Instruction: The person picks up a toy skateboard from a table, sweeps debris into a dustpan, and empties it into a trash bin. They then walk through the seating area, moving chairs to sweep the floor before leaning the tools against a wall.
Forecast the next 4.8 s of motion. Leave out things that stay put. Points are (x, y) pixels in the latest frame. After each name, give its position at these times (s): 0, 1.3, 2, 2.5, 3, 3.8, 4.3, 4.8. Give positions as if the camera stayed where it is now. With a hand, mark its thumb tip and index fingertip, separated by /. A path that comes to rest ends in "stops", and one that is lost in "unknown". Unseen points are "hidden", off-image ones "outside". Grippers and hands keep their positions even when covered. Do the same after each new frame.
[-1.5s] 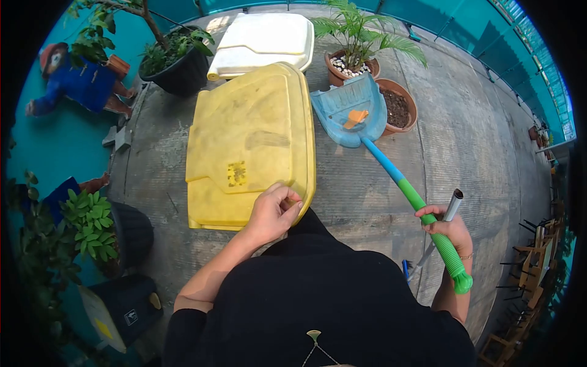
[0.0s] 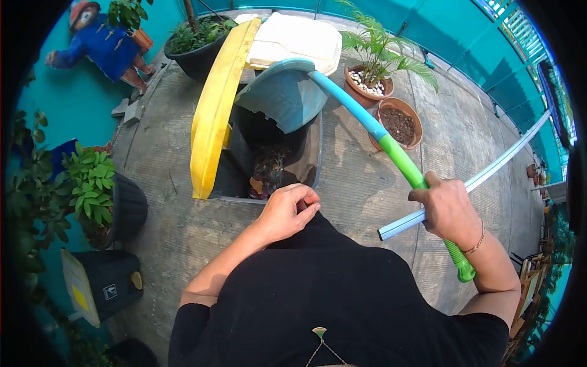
blue dustpan with green handle: (298, 92) (496, 203) (470, 304) (465, 269) (472, 289) (480, 346) outside outside
blue broom with metal handle: (491, 169) (472, 321) (441, 365) outside outside outside outside outside
left hand: (316, 204)/(313, 199) (406, 278)/(405, 272) (441, 331)/(444, 332) (474, 269)/(477, 268) (496, 271)/(494, 265) (492, 343)/(492, 339) outside outside
right hand: (430, 209)/(423, 202) (460, 318)/(465, 308) (448, 351)/(449, 346) (416, 360)/(411, 362) outside outside outside outside

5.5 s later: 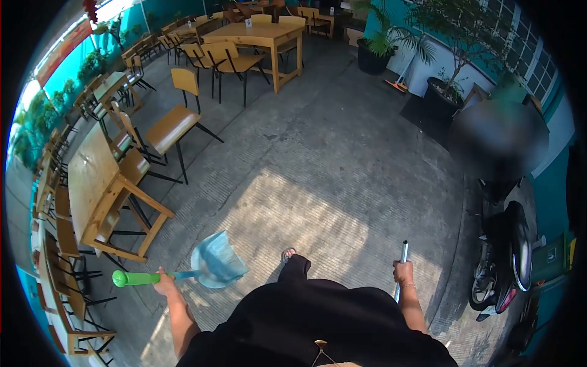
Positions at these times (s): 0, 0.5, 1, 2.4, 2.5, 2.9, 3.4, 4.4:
blue dustpan with green handle: (209, 266) (245, 141) (252, 80) (204, 79) (203, 78) (205, 81) stops
blue broom with metal handle: (401, 273) (387, 202) (364, 106) (205, 69) (206, 70) (207, 68) (213, 64) (219, 60)
wooden chair with black metal legs: (175, 123) (175, 123) (175, 123) (178, 116) (177, 117) (179, 117) (186, 107) (192, 101)
left hand: (160, 262)/(161, 266) (212, 126)/(209, 131) (225, 72)/(224, 77) (196, 82)/(190, 87) (196, 80)/(190, 85) (199, 83)/(195, 86) stops
right hand: (395, 261)/(395, 265) (378, 210)/(381, 214) (357, 102)/(357, 104) (179, 72)/(186, 73) (178, 73)/(184, 75) (183, 72)/(186, 74) (195, 66)/(201, 67) (201, 55)/(207, 59)

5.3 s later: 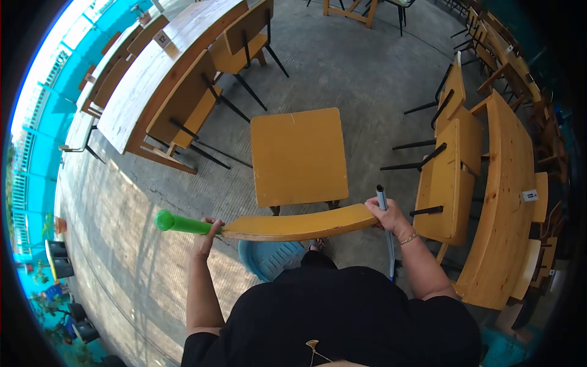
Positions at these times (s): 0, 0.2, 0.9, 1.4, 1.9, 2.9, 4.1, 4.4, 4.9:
blue dustpan with green handle: (261, 255) (253, 251) (252, 258) (204, 296) (163, 319) (98, 275) (88, 204) (90, 203) (102, 224)
blue broom with metal handle: (389, 237) (393, 234) (362, 223) (285, 261) (186, 284) (110, 236) (108, 228) (108, 224) (95, 238)
wooden chair with black metal legs: (299, 174) (305, 172) (299, 169) (254, 197) (185, 233) (132, 220) (134, 187) (134, 188) (133, 179)
left hand: (218, 220)/(216, 218) (232, 221)/(227, 227) (224, 223)/(217, 210) (163, 268)/(162, 260) (127, 305)/(126, 300) (77, 255)/(78, 253) (80, 194)/(81, 188) (79, 192)/(81, 190) (82, 213)/(85, 215)
right hand: (369, 201)/(371, 209) (370, 194)/(373, 204) (347, 203)/(347, 208) (266, 240)/(273, 247) (169, 265)/(173, 270) (107, 231)/(108, 234) (104, 218)/(109, 222) (103, 221)/(109, 224) (92, 232)/(96, 236)

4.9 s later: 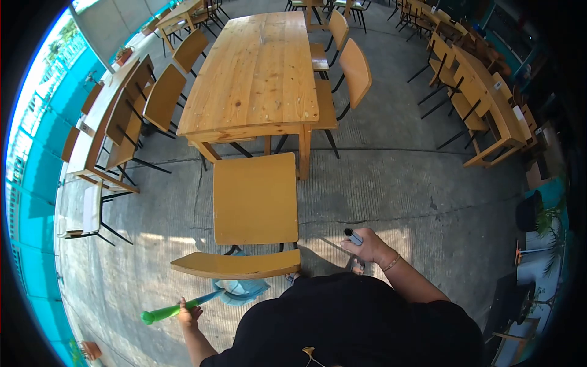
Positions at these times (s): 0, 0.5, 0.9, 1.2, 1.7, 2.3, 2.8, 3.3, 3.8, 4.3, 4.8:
blue dustpan with green handle: (234, 290) (272, 320) (334, 312) (368, 253) (411, 151) (419, 48) (394, 26) (396, 13) (403, 8) (431, 20) (449, 30)
blue broom with metal handle: (358, 242) (461, 268) (479, 267) (485, 230) (492, 172) (459, 98) hidden hidden hidden hidden hidden
left hand: (180, 295)/(184, 298) (242, 329)/(236, 329) (315, 309)/(308, 308) (358, 245)/(350, 243) (404, 141)/(397, 139) (410, 42)/(404, 41) (387, 18)/(383, 19) (382, 2)/(379, 5) outside/(391, 1) (422, 12)/(421, 14) (443, 22)/(442, 24)
right hand: (343, 242)/(350, 244) (433, 269)/(437, 269) (470, 263)/(472, 267) (480, 228)/(480, 234) (486, 168)/(487, 172) (455, 97)/(457, 103) unknown

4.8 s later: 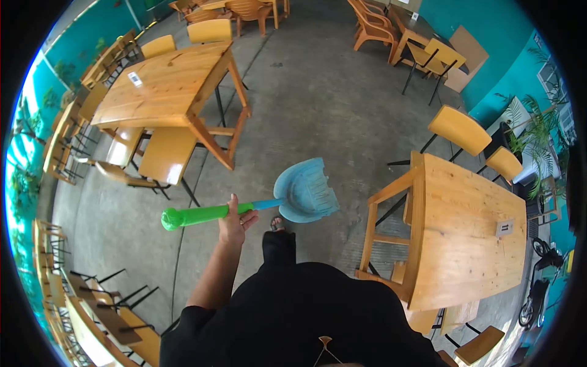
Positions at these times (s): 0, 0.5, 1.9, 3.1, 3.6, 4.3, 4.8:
blue dustpan with green handle: (293, 195) (293, 96) (305, 2) outside outside outside outside
blue broom with metal handle: hidden hidden (363, 33) outside outside outside outside
orange plastic armchair: (249, 13) (249, 13) (249, 13) (249, 13) (245, 14) (243, 22) (242, 22)
left hand: (233, 193)/(239, 200) (267, 84)/(266, 92) outside/(291, 1) outside outside/(243, 3) (242, 5)/(240, 6) outside/(237, 1)

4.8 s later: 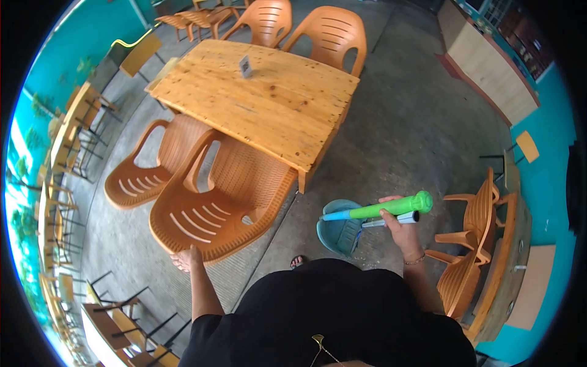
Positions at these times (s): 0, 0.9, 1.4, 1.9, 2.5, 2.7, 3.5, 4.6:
blue dustpan with green handle: (338, 223) (437, 140) (428, 68) (418, 39) (393, 11) (389, 4) outside outside
blue broom with metal handle: (378, 223) (475, 136) (477, 117) (474, 91) (442, 44) (437, 41) outside outside
orange plastic armchair: (225, 197) (149, 166) (149, 166) (149, 166) (149, 166) hidden hidden hidden
left hand: (193, 239)/(178, 250) (432, 127)/(429, 119) (423, 62)/(418, 60) (409, 32)/(406, 29) (386, 5)/(384, 4) outside outside outside
right hand: (382, 210)/(385, 201) (469, 132)/(469, 125) (480, 114)/(479, 112) (470, 88)/(469, 89) (439, 43)/(439, 43) (435, 41)/(434, 41) outside outside

